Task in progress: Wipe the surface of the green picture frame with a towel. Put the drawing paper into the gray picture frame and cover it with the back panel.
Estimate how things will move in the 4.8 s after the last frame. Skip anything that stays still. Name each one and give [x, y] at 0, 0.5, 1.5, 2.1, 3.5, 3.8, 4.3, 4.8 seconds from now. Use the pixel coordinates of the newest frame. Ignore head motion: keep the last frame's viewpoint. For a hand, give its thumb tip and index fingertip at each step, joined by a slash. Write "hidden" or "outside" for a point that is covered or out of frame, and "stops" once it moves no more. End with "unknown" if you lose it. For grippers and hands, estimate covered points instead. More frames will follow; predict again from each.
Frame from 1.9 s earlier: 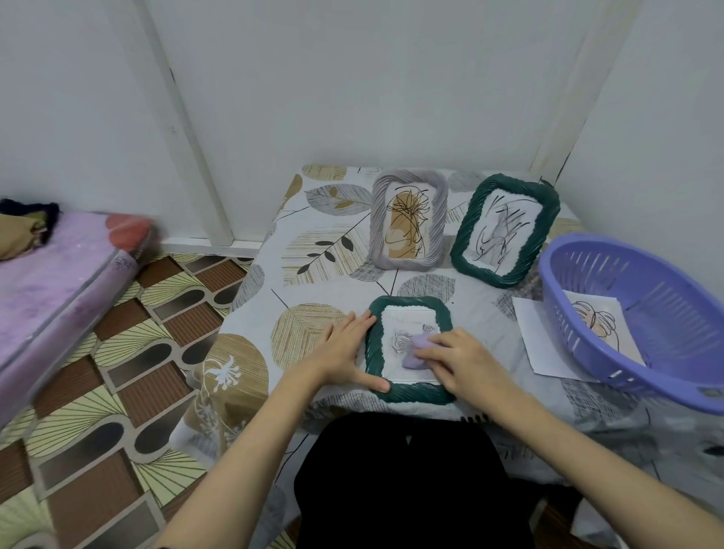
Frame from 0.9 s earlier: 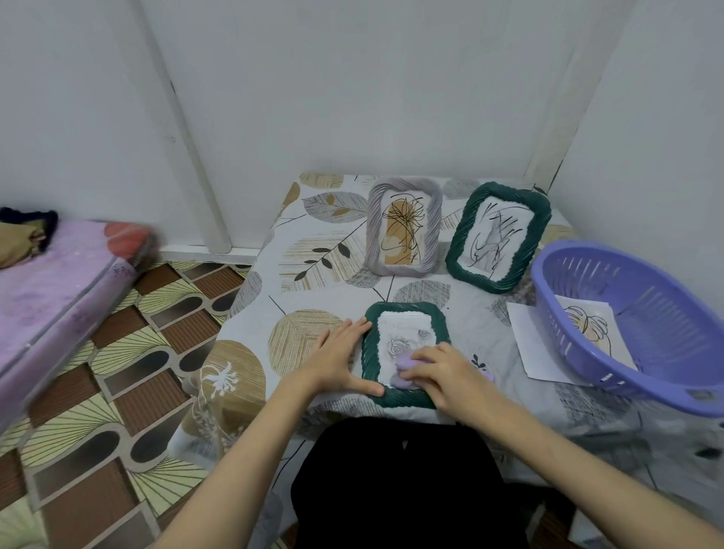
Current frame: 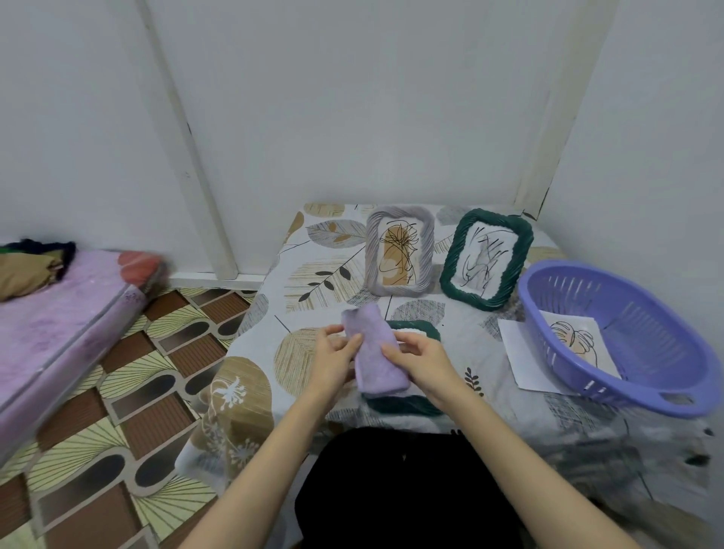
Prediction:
lilac towel: [374, 349] [312, 363] [305, 360] stops
green picture frame with rose drawing: [407, 368] [402, 367] [395, 325] [321, 269] [314, 258] stops
gray picture frame: [398, 251] [398, 251] [398, 251] [398, 251] [398, 251] [397, 247] [397, 275] [451, 308]
paper with orange flower drawing: [398, 251] [398, 251] [398, 251] [398, 251] [398, 251] [398, 248] [397, 275] hidden
left hand: [362, 335]/[347, 330] [308, 344]/[304, 322] [366, 325]/[350, 281] [296, 272]/[280, 234] [296, 271]/[273, 234] [368, 265]/[363, 234] [369, 277]/[370, 266] [438, 330]/[444, 317]
right hand: [380, 350]/[382, 339] [430, 367]/[443, 365] [423, 336]/[433, 285] [346, 270]/[347, 216] [356, 255]/[355, 210] [421, 263]/[437, 222] [428, 290]/[437, 249] [452, 287]/[472, 252]

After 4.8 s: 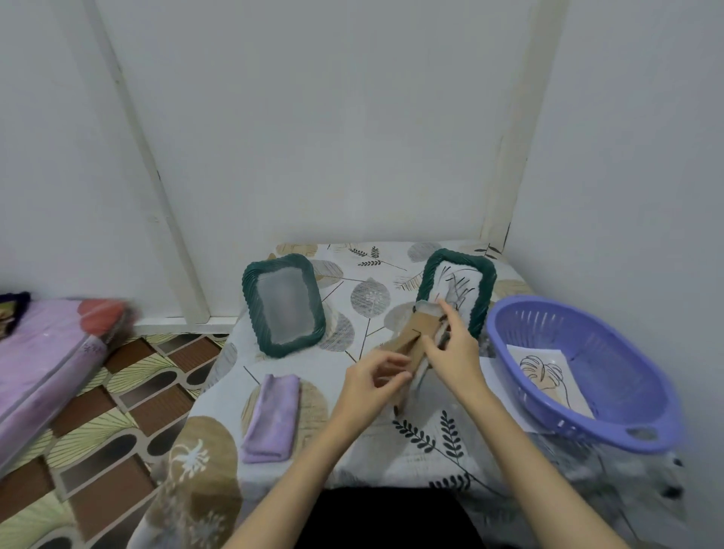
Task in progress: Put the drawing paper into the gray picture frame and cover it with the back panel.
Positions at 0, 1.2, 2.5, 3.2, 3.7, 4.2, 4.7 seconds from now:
gray picture frame: [421, 353] [389, 439] [388, 433] [428, 420] stops
brown cardboard back panel: [412, 343] [389, 435] [388, 419] [426, 410] [428, 402] [433, 397] [352, 404]
left hand: [409, 376]/[413, 364] [376, 423]/[356, 383] [370, 479]/[362, 456] [422, 467]/[406, 426] [430, 456]/[414, 414] [430, 446]/[422, 408] [358, 453]/[339, 405]
right hand: [421, 331]/[438, 295] [393, 411]/[406, 383] [421, 473]/[415, 450] [444, 483]/[449, 424] [433, 441]/[444, 413] [444, 431]/[451, 405] [354, 457]/[365, 415]

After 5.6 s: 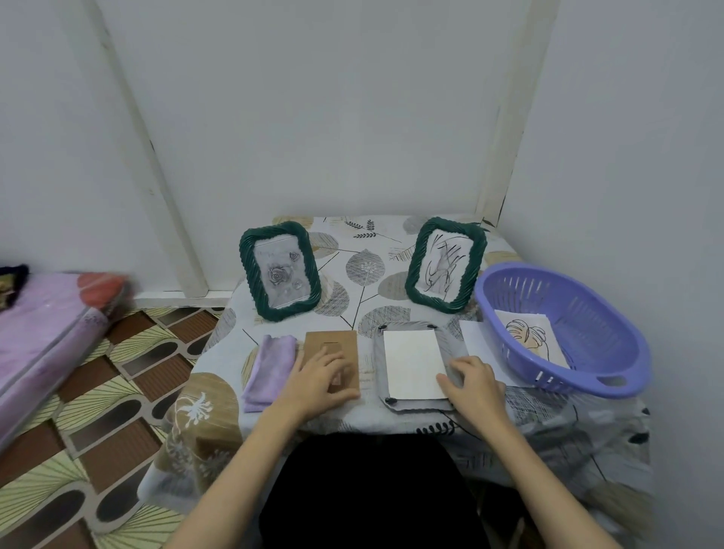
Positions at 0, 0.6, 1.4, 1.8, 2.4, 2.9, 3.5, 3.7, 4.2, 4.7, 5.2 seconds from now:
paper with orange flower drawing: [414, 363] [406, 365] [432, 323] [479, 342] [491, 357] stops
paper with monstera leaf drawing: [529, 338] [529, 338] [529, 338] [529, 338] [529, 338] [532, 338] [526, 313] [500, 305] [430, 312] [397, 356] [409, 363]
purple plastic basket: [562, 329] [562, 329] [562, 329] [580, 317] [562, 325] stops
left hand: [369, 396]/[354, 361] [386, 394]/[373, 363] [417, 343]/[412, 310] [464, 356]/[457, 326] [477, 334]/[467, 316] [523, 336]/[507, 311] [515, 315]/[495, 289] [479, 283]/[482, 283] [412, 320]/[409, 291] [373, 370]/[371, 348] [381, 382]/[385, 351]
right hand: [440, 373]/[448, 366] [428, 376]/[438, 379] [491, 342]/[494, 318] [544, 323]/[538, 297] [515, 353]/[510, 326] [566, 371]/[579, 359] [555, 317]/[553, 324] [506, 322]/[505, 329] [460, 328]/[450, 312] [437, 370]/[431, 355] [437, 389]/[434, 367]

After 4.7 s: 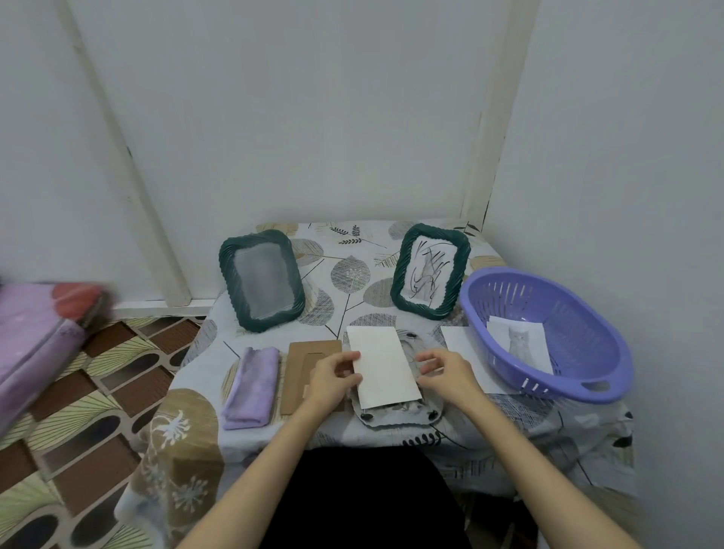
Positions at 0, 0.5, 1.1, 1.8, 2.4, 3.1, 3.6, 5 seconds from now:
brown cardboard back panel: [309, 375] [309, 375] [309, 375] [309, 375] [309, 375] [316, 375] [331, 330] [386, 375]
paper with monstera leaf drawing: [382, 366] [394, 373] [395, 376] [395, 376] [394, 375] [392, 377] [392, 377] hidden
left hand: [358, 381]/[356, 358] [366, 393]/[370, 361] [373, 392]/[365, 360] [380, 386]/[368, 351] [374, 386]/[363, 355] [328, 383]/[295, 371] [343, 337]/[316, 325] [369, 393]/[360, 359]
right hand: [422, 380]/[416, 364] [422, 399]/[419, 376] [424, 389]/[421, 369] [402, 369]/[402, 348] [411, 371]/[414, 360] [437, 376]/[432, 378] [422, 371]/[421, 365] [411, 396]/[412, 373]

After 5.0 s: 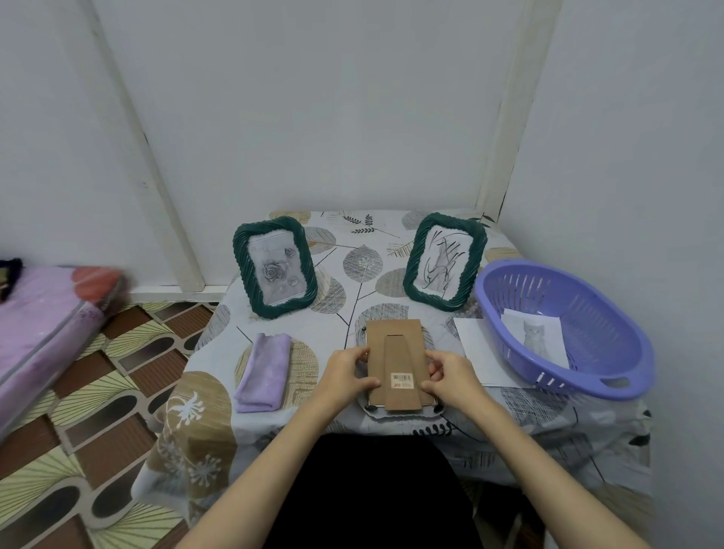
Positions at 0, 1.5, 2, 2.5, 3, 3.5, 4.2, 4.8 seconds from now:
left hand: [380, 382]/[372, 348] [383, 380]/[374, 347] [384, 354]/[365, 317] [381, 351]/[373, 321] [380, 350]/[370, 325] [378, 349]/[369, 329] [395, 386]/[387, 357] [395, 386]/[386, 358]
right hand: [423, 387]/[424, 364] [411, 366]/[413, 321] [411, 365]/[421, 318] [411, 365]/[415, 323] [411, 365]/[415, 325] [412, 365]/[417, 323] [427, 406]/[422, 388] [428, 401]/[429, 401]

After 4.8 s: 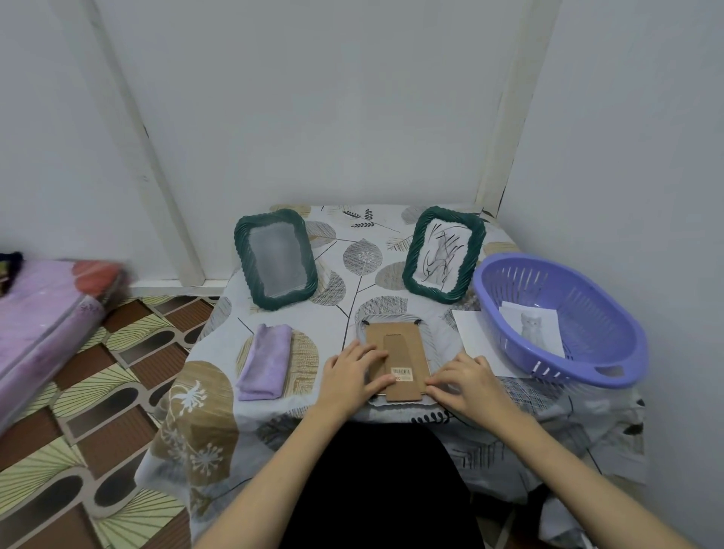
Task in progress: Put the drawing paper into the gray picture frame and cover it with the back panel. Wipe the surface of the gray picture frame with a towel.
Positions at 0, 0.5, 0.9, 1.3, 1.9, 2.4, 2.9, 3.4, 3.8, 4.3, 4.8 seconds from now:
lilac towel: [265, 361] [265, 361] [265, 361] [265, 361] [265, 361] [265, 361] [265, 361] [269, 362] [289, 355] [376, 364] [369, 337]
gray picture frame: [398, 361] [386, 358] [381, 355] [381, 355] [380, 349] [404, 320] [365, 359] stops
brown cardboard back panel: [398, 361] [387, 356] [381, 352] [381, 354] [382, 347] hidden hidden hidden hidden hidden hidden
paper with monstera leaf drawing: hidden hidden hidden hidden hidden [400, 320] [365, 355] [363, 356] stops
left hand: [394, 375]/[385, 348] [375, 407]/[358, 363] [366, 397]/[354, 363] [357, 381]/[355, 364] [342, 333]/[341, 335] [381, 352]/[362, 334] [369, 400]/[348, 352] [272, 355]/[246, 353] [294, 331]/[290, 345] [341, 345]/[337, 334] [358, 389]/[337, 327]
right hand: [426, 389]/[427, 390] [418, 392]/[416, 372] [392, 378]/[384, 364] [393, 384]/[384, 373] [383, 396]/[385, 358] [406, 327]/[417, 294] [378, 392]/[405, 355] [388, 390]/[401, 355] [372, 370]/[381, 338] [395, 359]/[379, 333] [378, 346]/[370, 325]

